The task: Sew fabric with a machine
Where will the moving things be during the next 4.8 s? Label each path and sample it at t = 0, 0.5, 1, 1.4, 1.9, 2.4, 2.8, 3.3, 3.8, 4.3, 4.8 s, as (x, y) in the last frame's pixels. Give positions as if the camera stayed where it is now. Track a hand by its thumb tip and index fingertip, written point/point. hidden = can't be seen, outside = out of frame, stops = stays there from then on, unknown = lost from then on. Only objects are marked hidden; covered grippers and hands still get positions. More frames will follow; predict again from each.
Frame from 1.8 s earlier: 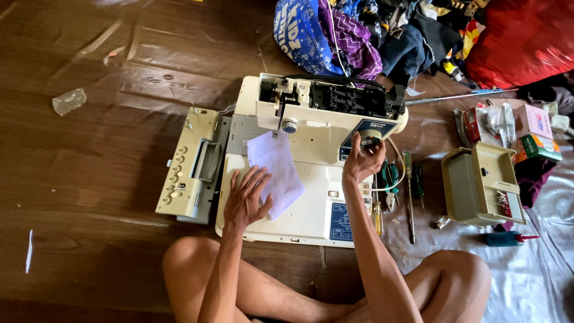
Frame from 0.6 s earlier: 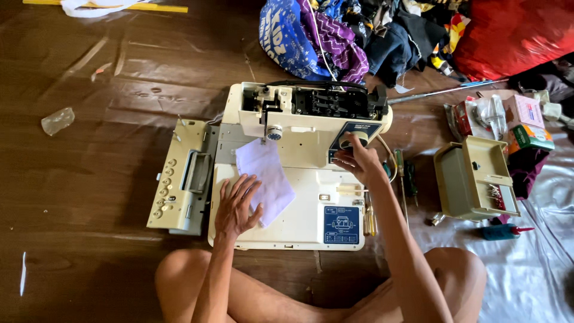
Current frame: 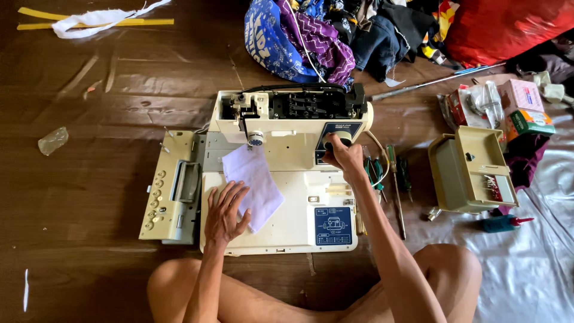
pale lavender fabric piece: (254, 186) (253, 185) (251, 185) (251, 184) (248, 185) (248, 184) (247, 184) (248, 183) (248, 181) (248, 179) (248, 175)
right hand: (327, 138)/(331, 152) (323, 138)/(329, 154) (262, 144)/(269, 138) (261, 146)/(268, 145) (259, 176)/(261, 173) (256, 187)/(257, 183) stops

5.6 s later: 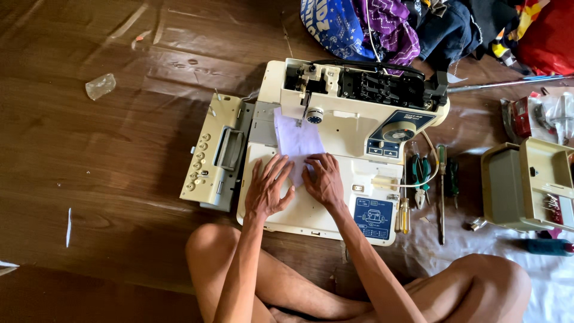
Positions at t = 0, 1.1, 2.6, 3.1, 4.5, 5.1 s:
pale lavender fabric piece: (299, 146) (299, 138) stops
right hand: (305, 168)/(305, 162) (302, 172)/(302, 163) (314, 122)/(324, 119) (318, 161)/(320, 153) (355, 167)/(378, 151) (318, 152)/(327, 135)

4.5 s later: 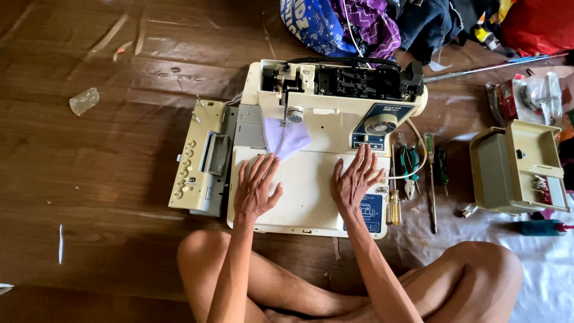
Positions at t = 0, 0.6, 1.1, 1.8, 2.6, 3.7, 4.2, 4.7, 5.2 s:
pale lavender fabric piece: (284, 134) (284, 135) (280, 135) (280, 134) (283, 133) (280, 129) (280, 128) (280, 129) (281, 159)
left hand: (279, 185)/(279, 159) (279, 184)/(279, 159) (279, 184)/(277, 159) (278, 185)/(278, 159) (278, 183)/(277, 158) (281, 166)/(279, 143) (282, 166)/(280, 143) (281, 167)/(279, 143) (278, 171)/(277, 145)
right hand: (341, 162)/(362, 144) (304, 150)/(311, 133) (297, 124)/(307, 119) (294, 124)/(307, 120) (299, 149)/(299, 143) (291, 127)/(305, 115) (297, 125)/(305, 115) (326, 118)/(321, 114) (294, 165)/(290, 152)

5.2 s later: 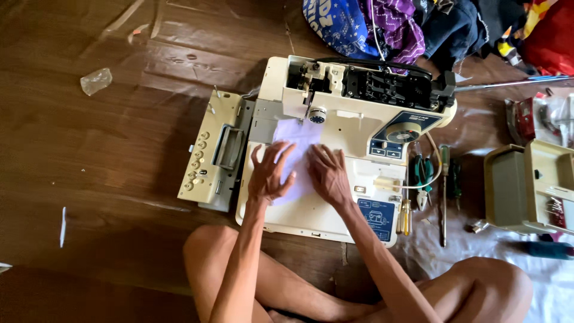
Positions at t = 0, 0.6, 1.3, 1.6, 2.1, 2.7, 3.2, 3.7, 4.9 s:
pale lavender fabric piece: (297, 159) (298, 162) (299, 161) (300, 159) (297, 159) (297, 157) (297, 155) (297, 153) (300, 144)
right hand: (309, 166)/(306, 152) (333, 110)/(326, 108) (308, 121)/(323, 120) (307, 123)/(333, 113) (308, 160)/(305, 155) (309, 160)/(306, 155) (308, 160)/(306, 155) (309, 161)/(306, 155) (331, 159)/(327, 150)

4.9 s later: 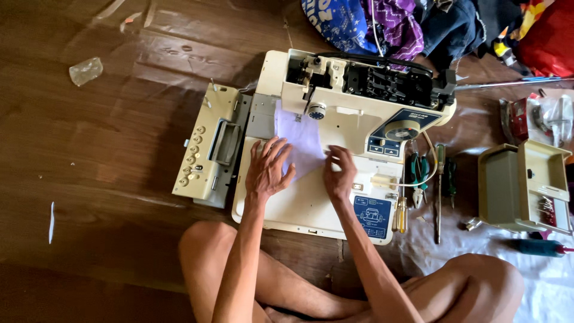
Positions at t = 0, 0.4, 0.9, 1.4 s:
right hand: (330, 156)/(327, 147) (379, 145)/(389, 145) (381, 142)/(384, 144) (381, 142)/(384, 144)

